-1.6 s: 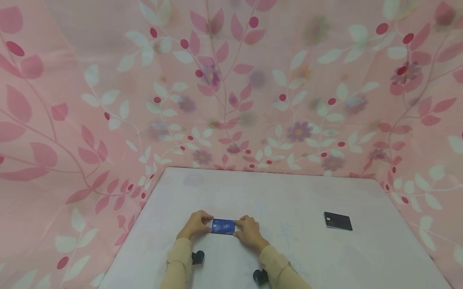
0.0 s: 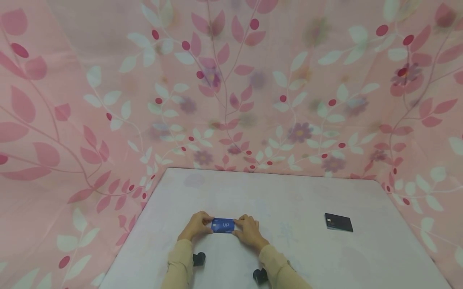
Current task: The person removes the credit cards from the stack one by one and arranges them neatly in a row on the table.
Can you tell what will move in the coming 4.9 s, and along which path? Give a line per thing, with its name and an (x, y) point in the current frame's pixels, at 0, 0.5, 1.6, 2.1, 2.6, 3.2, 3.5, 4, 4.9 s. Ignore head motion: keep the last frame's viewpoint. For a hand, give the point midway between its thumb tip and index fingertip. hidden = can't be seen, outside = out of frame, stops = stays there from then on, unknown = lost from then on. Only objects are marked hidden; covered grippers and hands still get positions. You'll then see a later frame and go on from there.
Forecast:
left hand: (211, 227) (211, 227) (211, 228) (212, 227) (211, 227) (212, 227) (215, 226) (224, 223) (241, 224)
right hand: (231, 228) (231, 228) (232, 229) (232, 229) (232, 229) (232, 228) (233, 227) (239, 225) (254, 227)

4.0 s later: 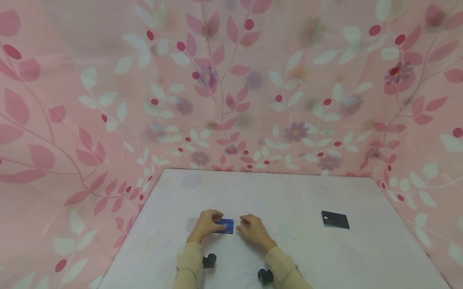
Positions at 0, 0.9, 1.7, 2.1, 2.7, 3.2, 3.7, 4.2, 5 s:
left hand: (222, 223) (239, 224) (253, 224) (262, 224) (278, 220) (290, 216) (300, 214) (307, 216) (315, 220)
right hand: (237, 224) (252, 226) (273, 221) (284, 222) (302, 222) (313, 220) (323, 219) (333, 221) (347, 221)

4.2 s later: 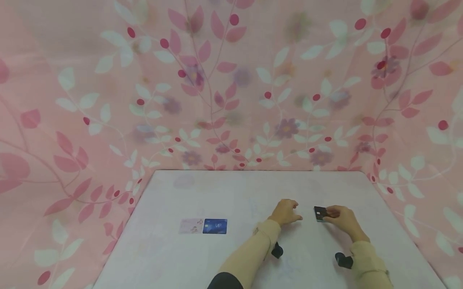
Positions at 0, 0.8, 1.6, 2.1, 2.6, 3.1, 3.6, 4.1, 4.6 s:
left hand: (299, 213) (308, 216) stops
right hand: (325, 216) (339, 216) (335, 217) (331, 218) (328, 220) stops

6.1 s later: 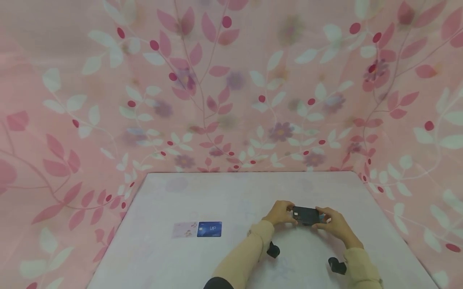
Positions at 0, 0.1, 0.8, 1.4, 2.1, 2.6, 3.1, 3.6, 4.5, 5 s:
black credit card: (306, 215) (306, 215) (301, 217) (295, 219) (285, 220) (278, 221) (270, 221) (260, 221) (247, 220) (243, 219)
left hand: (295, 216) (295, 216) (290, 219) (284, 221) (275, 222) (267, 223) (259, 224) (250, 223) (236, 222) (232, 222)
right hand: (314, 219) (314, 219) (309, 222) (302, 222) (293, 222) (285, 222) (277, 223) (267, 223) (253, 222) (248, 222)

